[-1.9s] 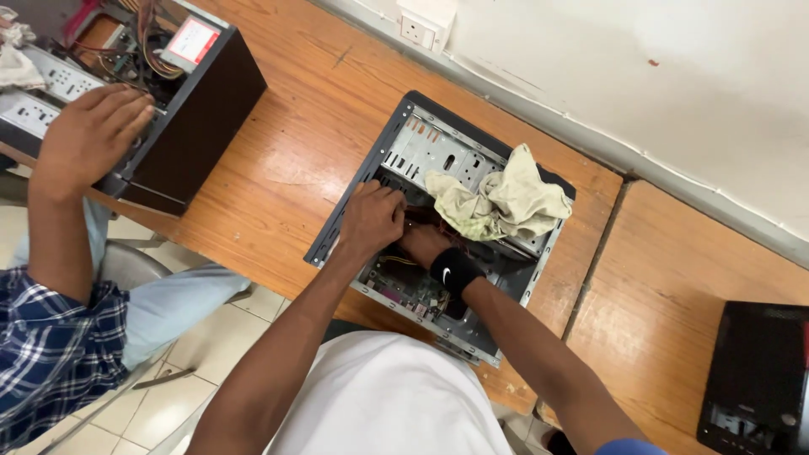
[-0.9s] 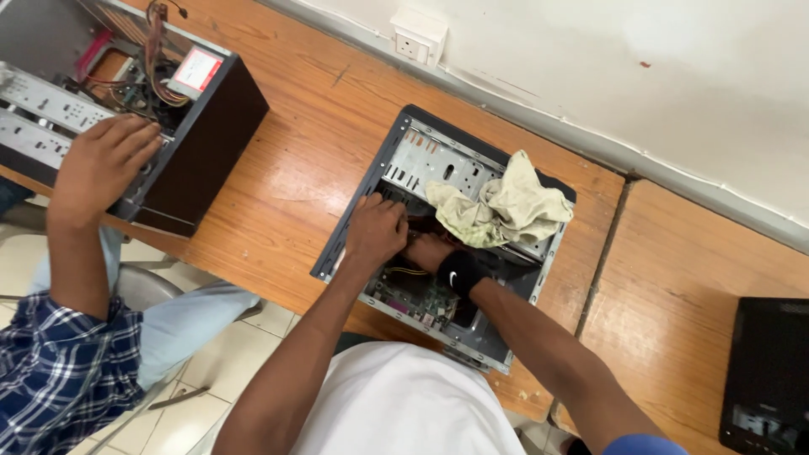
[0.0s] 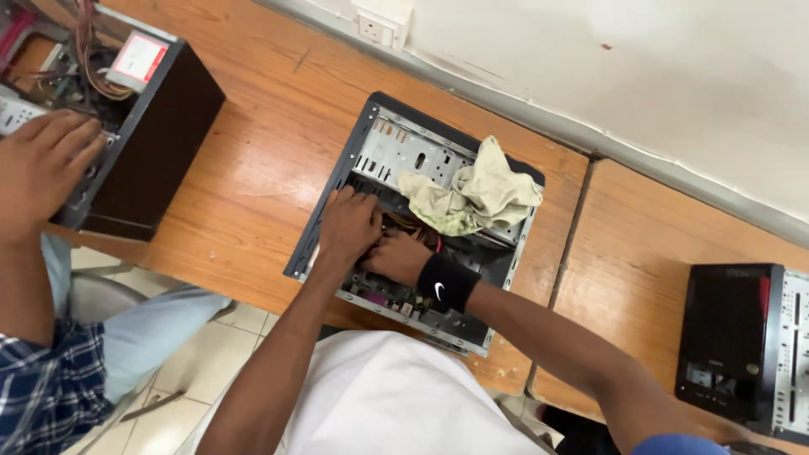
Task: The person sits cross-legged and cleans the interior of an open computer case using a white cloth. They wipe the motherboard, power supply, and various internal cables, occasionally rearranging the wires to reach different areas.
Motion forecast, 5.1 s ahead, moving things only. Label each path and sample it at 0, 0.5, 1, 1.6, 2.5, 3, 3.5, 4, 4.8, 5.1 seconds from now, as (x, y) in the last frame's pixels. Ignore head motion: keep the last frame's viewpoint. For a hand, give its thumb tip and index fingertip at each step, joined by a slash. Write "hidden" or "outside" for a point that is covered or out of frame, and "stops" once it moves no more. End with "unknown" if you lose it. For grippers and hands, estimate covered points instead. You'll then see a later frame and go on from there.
white cloth: (475, 195) (475, 195) (475, 195) (475, 195) (467, 189) (436, 205) (412, 181) (432, 240) (407, 222) (413, 246)
white power connector with colored wires: hidden (394, 259) (465, 228) (398, 198) (399, 162) (403, 184) (408, 206) (412, 229) (402, 240) (398, 243)
left hand: (375, 210)/(370, 212) (379, 212)/(378, 209) (368, 231)/(385, 212) (386, 220)/(384, 224) (399, 174)/(402, 199) (410, 220)/(413, 216) (395, 228)/(396, 224) (395, 250)/(405, 239) (394, 237)/(408, 216) (395, 244)/(411, 226)
right hand: (377, 268)/(370, 268) (396, 270)/(392, 253) (462, 235)/(465, 222) (393, 216)/(405, 195) (458, 183)/(485, 165) (428, 219)/(444, 202) (425, 193)/(432, 179) (441, 242)/(447, 227) (399, 212)/(423, 199) (409, 235)/(420, 223)

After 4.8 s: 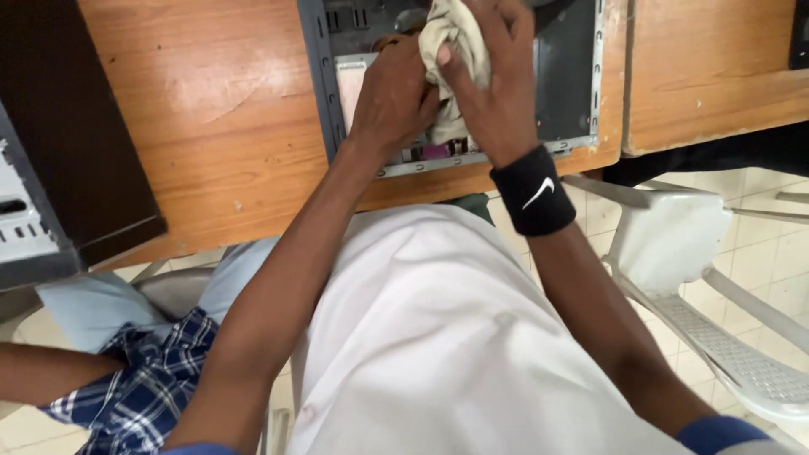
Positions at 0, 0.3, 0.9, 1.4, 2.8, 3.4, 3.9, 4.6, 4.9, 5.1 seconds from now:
white cloth: (455, 57) (475, 86) (469, 86) (455, 99) (475, 58) (498, 69) (486, 82) (449, 65) (482, 62) (485, 53)
white power connector with colored wires: (447, 81) (444, 88) (432, 92) hidden (430, 86) (411, 66) (423, 64) (433, 70) (432, 74) (431, 65)
left hand: (436, 84)/(445, 43) (439, 91)/(451, 55) (423, 109)/(445, 76) (423, 106)/(438, 70) (424, 106)/(436, 71) (425, 70)/(430, 54) (428, 73)/(434, 47) (420, 90)/(433, 47) (405, 90)/(429, 45) (414, 86)/(431, 38)
right hand: (439, 50)/(466, 5) (465, 75)/(475, 48) (465, 83)/(483, 53) (453, 101)/(463, 74) (455, 60)/(469, 31) (502, 41)/(507, 30) (516, 38)/(504, 28) (453, 32)/(455, 11) (499, 14)/(495, 9) (502, 19)/(505, 5)

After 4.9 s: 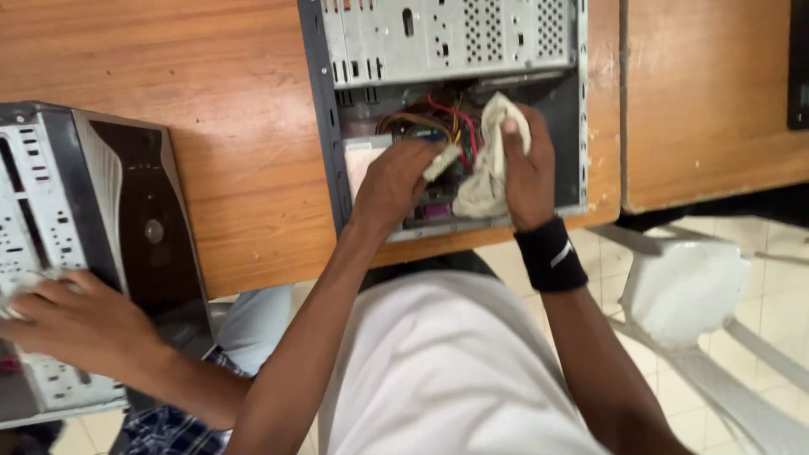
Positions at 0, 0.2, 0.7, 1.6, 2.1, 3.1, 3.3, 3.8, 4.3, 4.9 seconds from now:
white cloth: (490, 158) (493, 150) (502, 133) (460, 170) (461, 173) (440, 178) (457, 145) (474, 127) (508, 154) (502, 166)
white power connector with colored wires: (442, 162) (441, 151) (441, 151) (459, 140) (452, 141) (435, 133) (423, 151) (428, 147) (470, 170) (464, 180)
left hand: (417, 173)/(440, 139) (425, 167)/(442, 128) (430, 158)/(435, 123) (433, 171)/(439, 142) (440, 167)/(442, 134) (441, 169)/(438, 138) (428, 158)/(429, 143) (433, 149)/(429, 139) (440, 172)/(453, 148) (444, 178)/(456, 155)
right hand: (507, 122)/(503, 110) (510, 126)/(514, 109) (506, 130)/(536, 116) (448, 165)/(471, 150) (451, 169)/(473, 146) (427, 194)/(441, 168) (451, 132)/(476, 125) (468, 109)/(484, 103) (492, 123)/(507, 124) (479, 157)/(496, 153)

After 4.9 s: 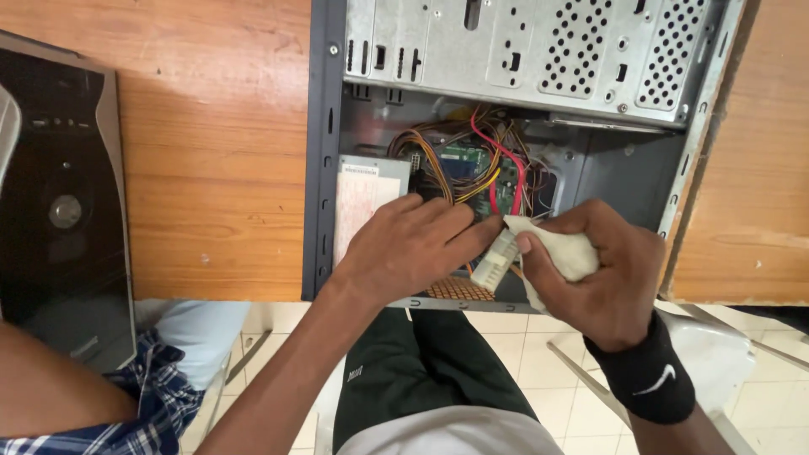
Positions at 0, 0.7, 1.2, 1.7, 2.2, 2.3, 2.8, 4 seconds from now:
white cloth: (556, 257) (541, 267) (521, 225) (509, 286) (514, 295) (541, 263) (550, 274) (552, 247)
white power connector with colored wires: (496, 260) (480, 236) (483, 219) (496, 222) (496, 229) (495, 239) (486, 221) (490, 236)
left hand: (468, 249)/(493, 222) (458, 236)/(484, 207) (460, 247)/(480, 187) (450, 230)/(489, 187) (452, 233)/(489, 190) (452, 237)/(488, 192) (451, 231)/(481, 197) (456, 228)/(480, 201)
right hand: (526, 235)/(552, 233) (512, 255)/(538, 253) (527, 205)/(529, 177) (500, 285)/(506, 254) (502, 285)/(512, 257) (511, 266)/(522, 241) (521, 259)/(533, 235) (545, 231)/(555, 200)

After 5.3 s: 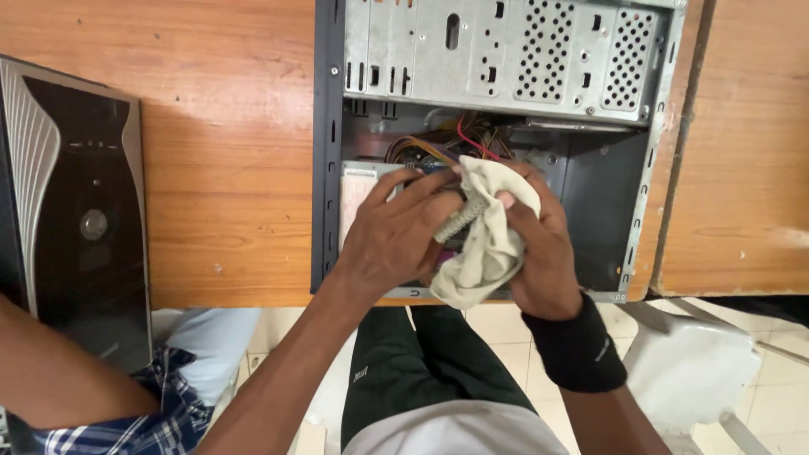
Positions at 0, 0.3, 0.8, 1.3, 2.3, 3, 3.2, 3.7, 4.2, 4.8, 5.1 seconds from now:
white cloth: (487, 234) (469, 247) (481, 194) (478, 171) (431, 200) (567, 148) (514, 209) (479, 204) (473, 210) (475, 217) (474, 199)
white power connector with colored wires: (458, 221) (445, 216) (440, 163) (438, 153) (434, 146) (436, 156) (429, 160) (429, 155) (429, 150) (421, 143) (418, 146)
left hand: (450, 227)/(459, 199) (444, 220)/(451, 188) (440, 179)/(434, 150) (441, 170)/(435, 143) (431, 179)/(434, 137) (439, 172)/(440, 146) (436, 172)/(441, 159) (435, 164)/(439, 162) (431, 160)/(433, 168) (418, 152)/(427, 170) (415, 154)/(426, 160)
right hand: (507, 199)/(495, 177) (481, 221)/(499, 211) (468, 180)/(484, 158) (481, 154)/(499, 145) (415, 208)/(417, 173) (571, 105)/(579, 93) (526, 167)/(512, 182) (446, 187)/(467, 138) (444, 185)/(460, 166) (489, 167)/(474, 160) (505, 171)/(480, 148)

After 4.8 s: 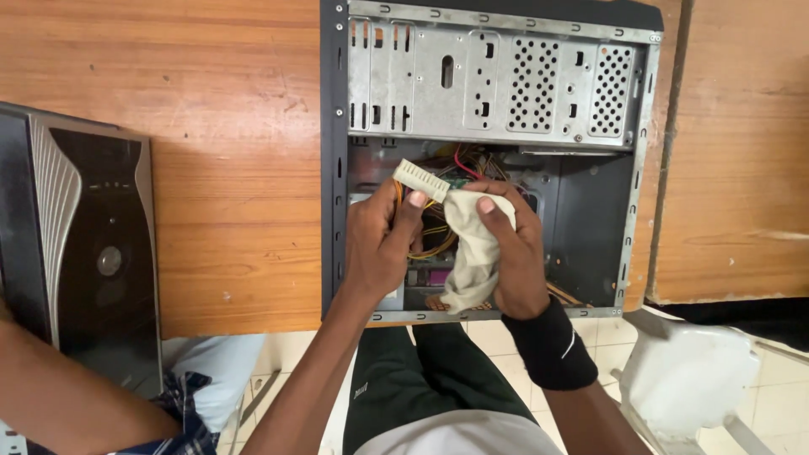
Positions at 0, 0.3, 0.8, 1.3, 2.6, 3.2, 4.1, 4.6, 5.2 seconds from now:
white cloth: (473, 246) (473, 233) (445, 197) (437, 260) (443, 239) (455, 228) (464, 253) (491, 235) (455, 240)
white power connector with colored wires: (421, 181) (418, 183) hidden hidden hidden (421, 228) (418, 209) (420, 212) hidden
left hand: (419, 191)/(427, 203) (416, 192)/(425, 194) (421, 241)/(417, 227) (418, 246)/(415, 237) (427, 237)/(417, 223) (420, 231)/(417, 206) (420, 221)/(414, 204) (433, 217)/(421, 201) (430, 239)/(428, 226)
right hand: (484, 201)/(470, 192) (501, 209)/(476, 184) (427, 175)/(456, 167) (421, 265)/(451, 225) (441, 235)/(448, 199) (454, 215)/(476, 184) (474, 227)/(479, 210) (493, 243)/(530, 191) (448, 253)/(469, 214)

